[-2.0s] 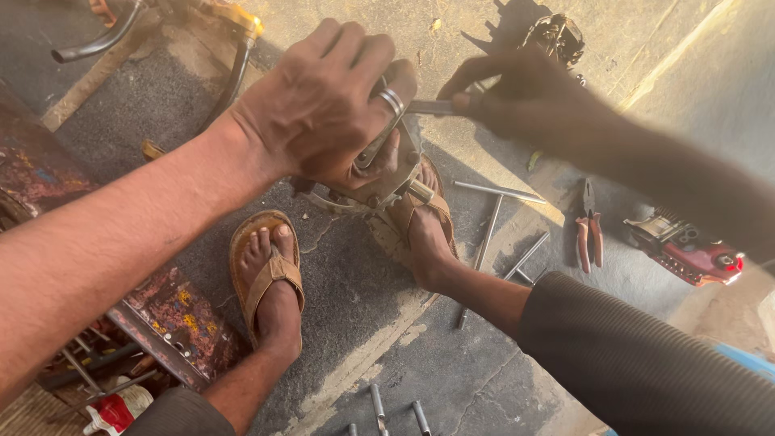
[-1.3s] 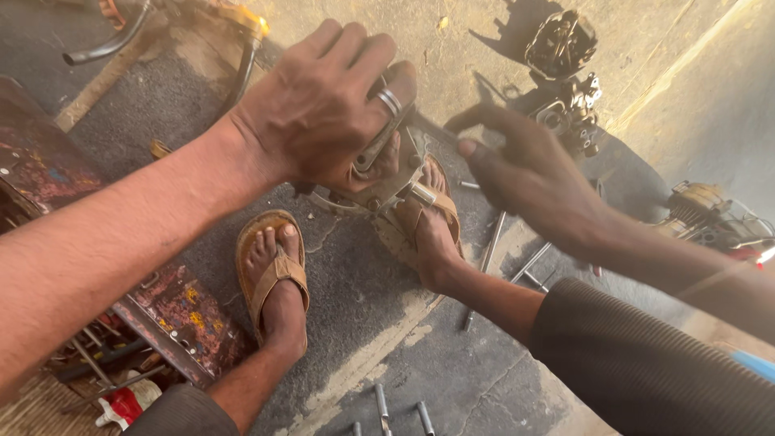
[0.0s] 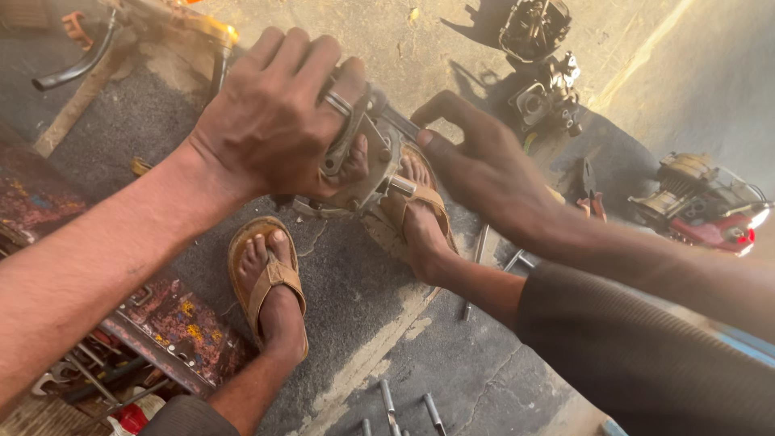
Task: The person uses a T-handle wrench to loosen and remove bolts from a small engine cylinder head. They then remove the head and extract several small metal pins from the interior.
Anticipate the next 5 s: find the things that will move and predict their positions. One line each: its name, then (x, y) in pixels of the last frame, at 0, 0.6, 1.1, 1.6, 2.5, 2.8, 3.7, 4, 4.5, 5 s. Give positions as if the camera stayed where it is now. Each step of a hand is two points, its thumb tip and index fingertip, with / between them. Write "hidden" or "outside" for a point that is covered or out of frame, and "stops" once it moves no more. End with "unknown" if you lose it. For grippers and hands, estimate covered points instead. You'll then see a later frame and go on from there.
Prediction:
grey metal gear housing with toothed disc: (351, 160) (349, 161) (340, 162) (331, 153) (277, 141) (287, 136) (339, 110) (360, 112) (387, 118) (415, 113)
open-end steel wrench: (412, 131) (413, 112) (394, 106) (381, 147) (406, 68) (405, 97) (507, 189) (464, 220) (437, 188) (413, 209)
left hand: (375, 149)/(332, 79) (376, 138)/(340, 74) (360, 113)/(344, 69) (348, 104)/(338, 74) (265, 168)/(277, 113) unknown
right hand: (425, 139)/(421, 138) (432, 120)/(425, 110) (397, 102)/(399, 115) (385, 132)/(386, 180) (411, 77)/(410, 101) (414, 104)/(413, 125) (518, 200)/(506, 179) (480, 230)/(468, 213) (451, 199)/(442, 182) (410, 216)/(403, 195)

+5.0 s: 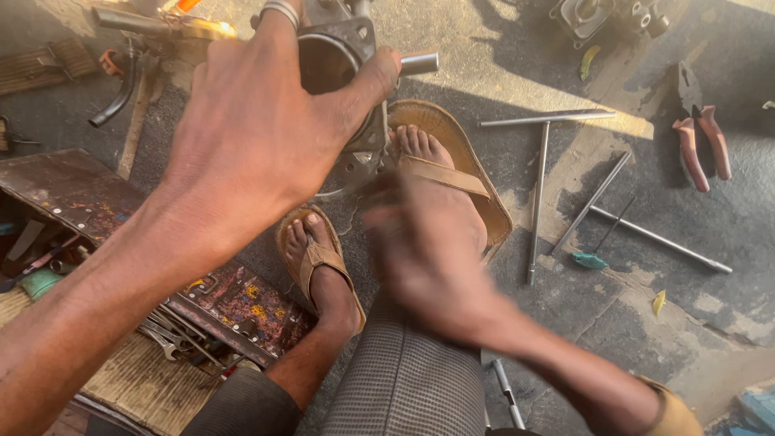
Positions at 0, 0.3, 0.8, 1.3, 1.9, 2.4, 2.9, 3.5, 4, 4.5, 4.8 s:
grey metal gear housing with toothed disc: (339, 85) (341, 90) (313, 144) (291, 150) (240, 162) (205, 145) (221, 140) (222, 145) (229, 152) stops
open-end steel wrench: (385, 194) (407, 195) (391, 200) (382, 163) (350, 135) (318, 109) (397, 112) (377, 127) (319, 159) (449, 171) (577, 66)
left hand: (393, 68)/(298, 52) (401, 67)/(319, 49) (313, 105)/(294, 112) (292, 133)/(257, 108) (224, 123)/(236, 71) (188, 109)/(195, 64) (193, 102)/(204, 59) (195, 111)/(213, 62) (181, 112)/(245, 81) (188, 121)/(248, 91) (190, 119)/(246, 105)
right hand: (379, 204)/(373, 180) (424, 225)/(422, 198) (354, 182)/(354, 150) (336, 178)/(334, 156) (303, 182)/(309, 154) (287, 164)/(295, 140) (392, 122)/(389, 92) (375, 132)/(377, 104) (300, 170)/(322, 136) (364, 212)/(358, 176) (437, 209)/(429, 187)

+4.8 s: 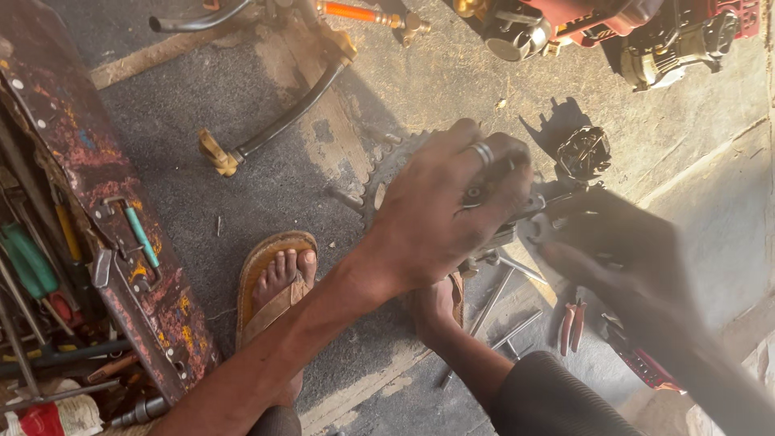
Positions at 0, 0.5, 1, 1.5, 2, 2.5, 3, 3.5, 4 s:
grey metal gear housing with toothed disc: (475, 203) (481, 200) (498, 184) (503, 200) (492, 199) (489, 211) (515, 216) (516, 206) (511, 201)
open-end steel wrench: (569, 246) (559, 218) (549, 209) (539, 199) (531, 196) (529, 203) (554, 203) (624, 229) (592, 212)
left hand: (526, 184)/(507, 178) (531, 181)/(520, 165) (533, 163)/(530, 144) (539, 160)/(543, 151) (526, 155)/(535, 147) (510, 159)/(524, 149) (552, 170)/(560, 158) (552, 165)/(554, 153) (550, 166)/(551, 150)
right hand: (413, 283)/(415, 261) (516, 234)/(528, 239) (510, 225)/(515, 210) (514, 221)/(508, 202) (504, 215)/(505, 206) (506, 223)/(506, 208) (523, 225)/(524, 210) (617, 227)/(595, 187) (589, 222)/(563, 188)

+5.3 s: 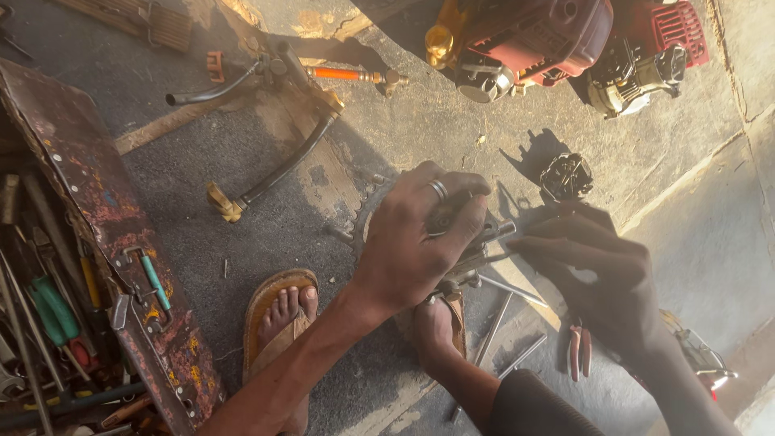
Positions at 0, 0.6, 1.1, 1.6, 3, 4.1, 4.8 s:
open-end steel wrench: (503, 256) (528, 226) (521, 221) (454, 291) (550, 228) (570, 248) (559, 219)
left hand: (476, 207)/(480, 188) (475, 206)/(479, 188) (473, 205)/(476, 190) (473, 203)/(477, 184) (461, 192)/(467, 181) (457, 193)/(464, 180) (501, 250)/(490, 227)
right hand: (531, 262)/(520, 241) (514, 230)/(503, 221) (507, 231)/(494, 222) (442, 311)/(491, 268) (590, 227)/(594, 231) (610, 216)/(643, 208) (595, 188)/(621, 181)

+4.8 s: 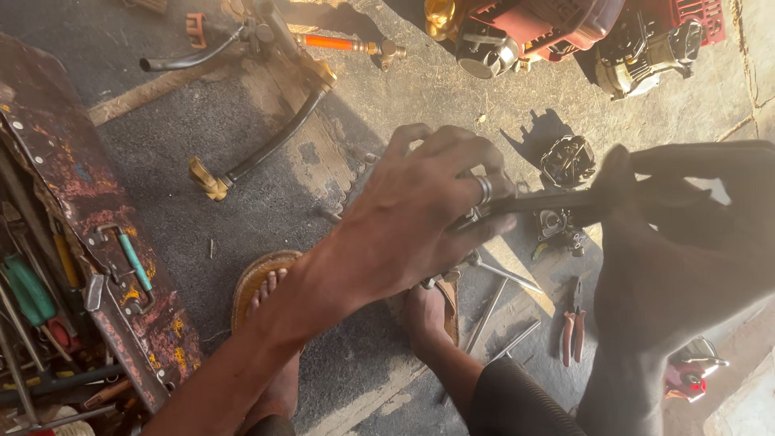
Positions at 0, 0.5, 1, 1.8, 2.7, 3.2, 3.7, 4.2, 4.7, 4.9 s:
grey metal gear housing with toothed disc: (446, 224) (440, 226) (430, 227) (430, 232) (430, 230) (431, 230) (434, 230) stops
open-end steel wrench: (569, 200) (554, 193) (569, 208) (369, 311) (577, 201) (594, 205) (566, 235) (461, 312) (574, 212) (574, 208)
left hand: (503, 233)/(492, 208) (480, 222)/(475, 212) (471, 191)/(479, 208) (449, 227)/(486, 213) (475, 195)/(481, 203) (480, 195)/(487, 204) (478, 208)/(499, 215) (465, 223)/(466, 218) (451, 235)/(488, 168) (453, 235)/(488, 170)
right hand: (612, 166)/(643, 159) (437, 253)/(428, 251) (420, 276)/(405, 286) (385, 369)/(368, 360) (418, 277)/(405, 280) (415, 283)/(406, 293) (405, 271)/(398, 278) (399, 288)/(394, 273) (404, 285)/(408, 273) (406, 284)/(407, 277)

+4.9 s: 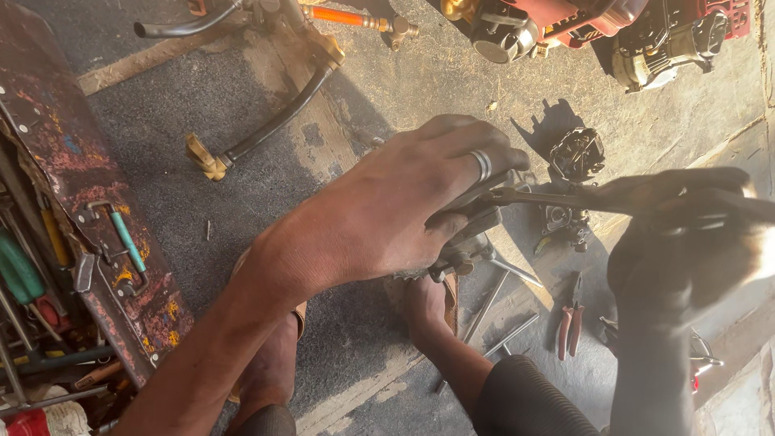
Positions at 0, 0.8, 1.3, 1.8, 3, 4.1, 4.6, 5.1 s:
grey metal gear housing with toothed disc: (455, 224) (446, 236) (448, 225) (446, 227) (446, 239) (442, 238) (437, 242) (448, 235)
open-end steel wrench: (581, 203) (566, 173) (456, 244) (590, 261) (570, 174) (587, 198) (551, 172) (537, 157)
left hand: (469, 232)/(512, 165) (477, 183)/(481, 181) (454, 218)/(461, 213) (505, 222)/(518, 216) (496, 183)/(496, 181) (505, 209)/(505, 200) (494, 192)/(475, 190) (503, 196)/(472, 186)
right hand: (405, 274)/(406, 266) (413, 272)/(404, 276) (422, 324)/(407, 283) (411, 283)/(408, 282) (417, 269)/(406, 274) (416, 273)/(403, 277) (558, 141)/(527, 137) (556, 100)/(534, 87)

